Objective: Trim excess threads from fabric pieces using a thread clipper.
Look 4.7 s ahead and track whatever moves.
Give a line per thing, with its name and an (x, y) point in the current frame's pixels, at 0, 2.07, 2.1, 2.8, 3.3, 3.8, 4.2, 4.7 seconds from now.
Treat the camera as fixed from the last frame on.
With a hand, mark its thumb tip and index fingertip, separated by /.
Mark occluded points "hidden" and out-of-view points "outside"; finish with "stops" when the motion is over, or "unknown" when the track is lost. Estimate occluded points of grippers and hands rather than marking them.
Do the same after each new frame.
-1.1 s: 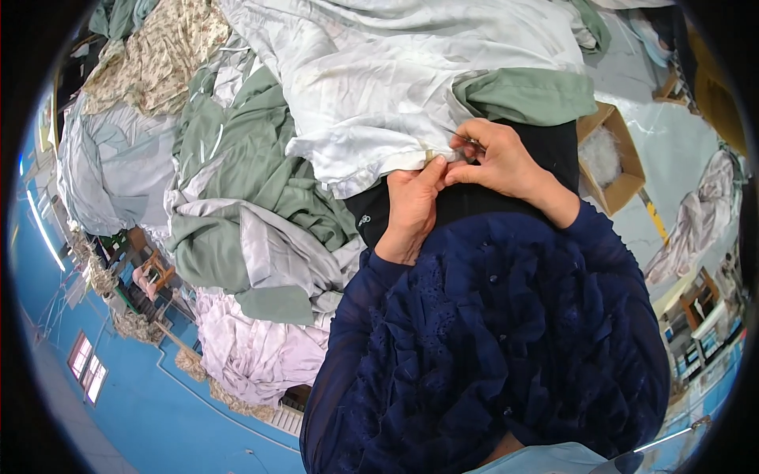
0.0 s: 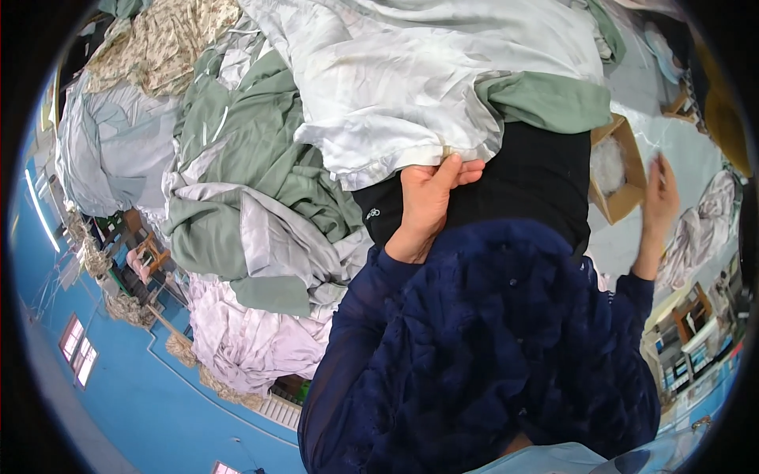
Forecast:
black thread clipper: hidden (485, 156) (485, 156) (491, 159) (488, 157) (503, 146) (500, 152) (524, 141)
left hand: (457, 153)/(464, 146) (460, 158)/(470, 154) (461, 158)/(469, 154) (462, 158)/(467, 157) (462, 158)/(469, 158) (458, 156)/(458, 150) (449, 154)/(453, 149) (439, 144)/(441, 139)
right hand: (649, 168)/(652, 153) (488, 166)/(482, 146) (488, 165)/(482, 146) (489, 168)/(484, 149) (489, 166)/(482, 149) (497, 156)/(493, 138) (492, 162)/(493, 134) (525, 142)/(517, 130)

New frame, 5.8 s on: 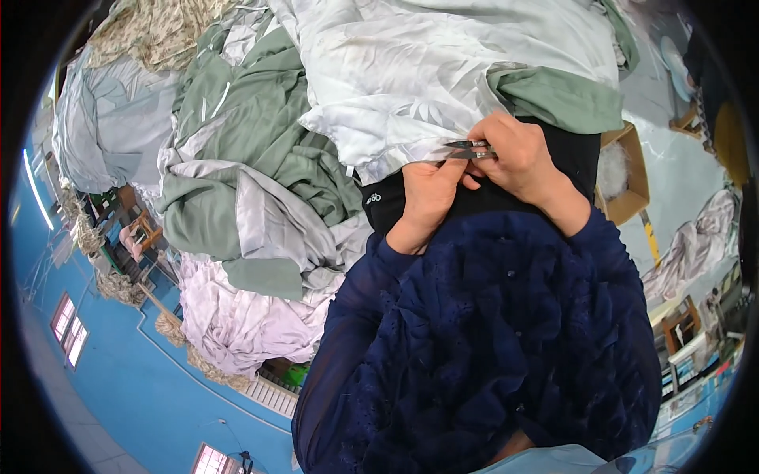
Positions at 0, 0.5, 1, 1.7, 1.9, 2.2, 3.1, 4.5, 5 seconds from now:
black thread clipper: (472, 149) (499, 114) (505, 125) (529, 139) (517, 119) (515, 133) (662, 183) (488, 104) (492, 135)
left hand: (464, 150)/(476, 148) (470, 145)/(478, 148) (460, 143)/(466, 149) (464, 143)/(471, 146) (467, 143)/(472, 146) (458, 141)/(465, 142) (448, 141)/(450, 146) (454, 143)/(461, 142) (450, 150)/(459, 148)
right hand: (483, 146)/(482, 138) (496, 117)/(500, 109) (498, 126)/(502, 122) (513, 149)/(507, 147) (498, 130)/(491, 139) (494, 132)/(496, 133) (658, 186)/(660, 171) (481, 122)/(481, 126) (487, 146)/(486, 148)

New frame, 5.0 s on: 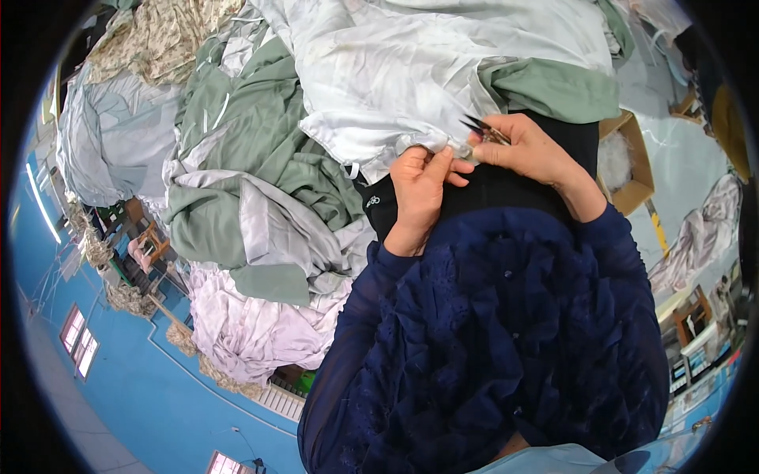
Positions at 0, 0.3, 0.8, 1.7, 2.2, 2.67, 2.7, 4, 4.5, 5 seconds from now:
black thread clipper: (485, 130) (506, 98) (475, 87) (663, 183) (608, 165) (462, 142) (462, 140) (474, 148) (465, 146) (467, 145)
left hand: (445, 149)/(453, 146) (447, 149)/(456, 148) (448, 152)/(459, 151) (418, 151)/(422, 144) (426, 146)/(429, 139) (439, 150)/(444, 141) (438, 150)/(444, 141) (434, 148)/(443, 139) (438, 147)/(448, 141) (441, 147)/(451, 140)
right hand: (480, 142)/(480, 144) (483, 118)/(482, 129) (459, 95)/(459, 110) (662, 175)/(658, 169) (550, 148)/(546, 129) (466, 145)/(464, 138) (467, 143)/(466, 137) (485, 161)/(477, 138) (475, 156)/(470, 137) (476, 153)/(470, 138)

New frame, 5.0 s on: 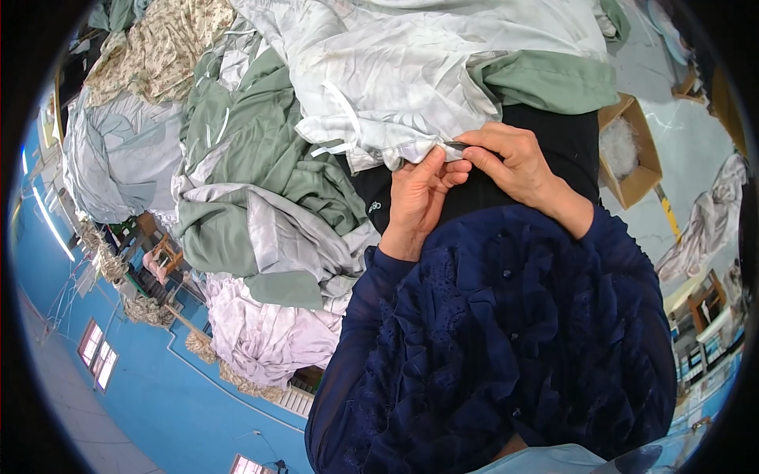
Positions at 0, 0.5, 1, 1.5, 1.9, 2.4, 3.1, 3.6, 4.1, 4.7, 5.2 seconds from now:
black thread clipper: (461, 146) (461, 144) (463, 143) (484, 135) (499, 132) (678, 168) (473, 150) stops
right hand: (470, 153)/(464, 138) (470, 154)/(461, 135) (471, 151)/(461, 136) (473, 151)/(466, 125) (485, 138)/(487, 132) (672, 157)/(683, 148) (481, 157)/(467, 136) (486, 158)/(474, 137) stops

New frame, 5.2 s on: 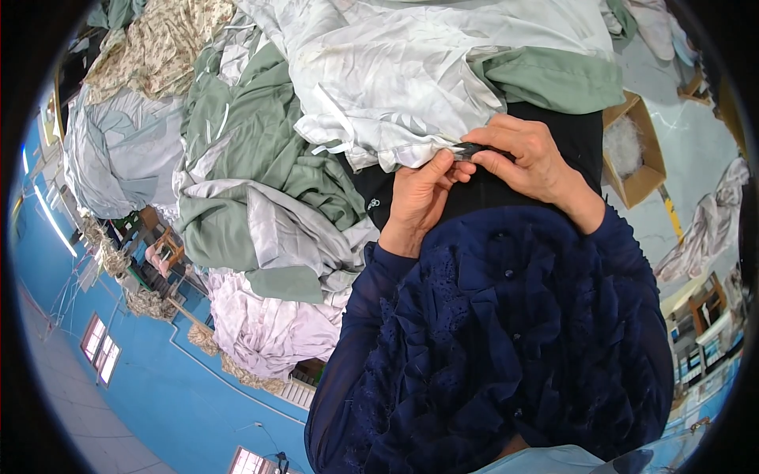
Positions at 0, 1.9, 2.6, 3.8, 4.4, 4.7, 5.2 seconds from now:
black thread clipper: (476, 149) (474, 147) (488, 138) (496, 125) (667, 157) (506, 152) (509, 131)
left hand: (444, 150)/(457, 149) (451, 151)/(460, 150) (451, 150)/(460, 146) (450, 151)/(455, 143) (443, 144)/(453, 134) stops
right hand: (482, 156)/(474, 138) (482, 153)/(474, 138) (479, 151)/(465, 125) (472, 130)/(479, 132) (658, 146)/(663, 136) (498, 151)/(494, 128) (491, 125)/(493, 122)

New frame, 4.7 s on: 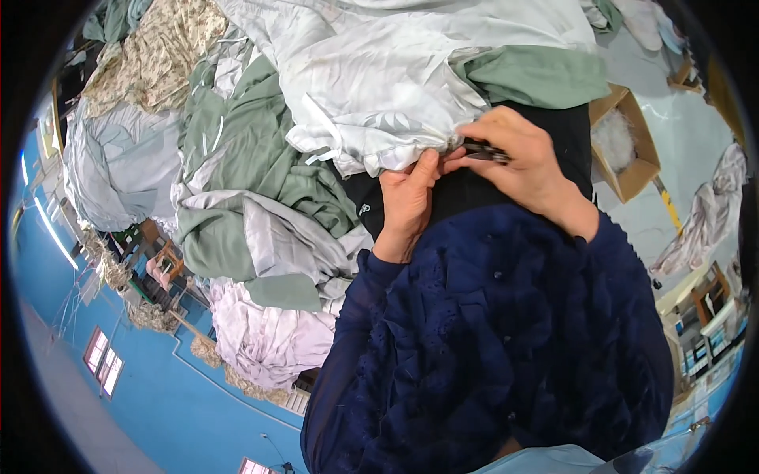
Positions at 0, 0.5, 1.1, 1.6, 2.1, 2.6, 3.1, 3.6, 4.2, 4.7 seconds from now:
black thread clipper: (484, 150) (487, 130) (460, 138) (455, 112) (668, 134) (479, 147) (454, 149) (454, 147) (458, 138) (635, 133)
left hand: (427, 151)/(434, 139) (429, 150)/(437, 140) (440, 151)/(441, 143) (441, 149)/(440, 141) (438, 147)/(437, 142) (432, 147)/(439, 142) (435, 151)/(444, 148) (437, 151)/(446, 150) (442, 154)/(447, 147) (441, 154)/(441, 148)
right hand: (476, 150)/(471, 128) (469, 126)/(471, 122) (454, 142)/(448, 127) (445, 136)/(448, 144) (653, 132)/(648, 123) (496, 159)/(486, 134) (465, 158)/(456, 137) (471, 153)/(458, 138) (448, 155)/(437, 137) (614, 122)/(615, 114)

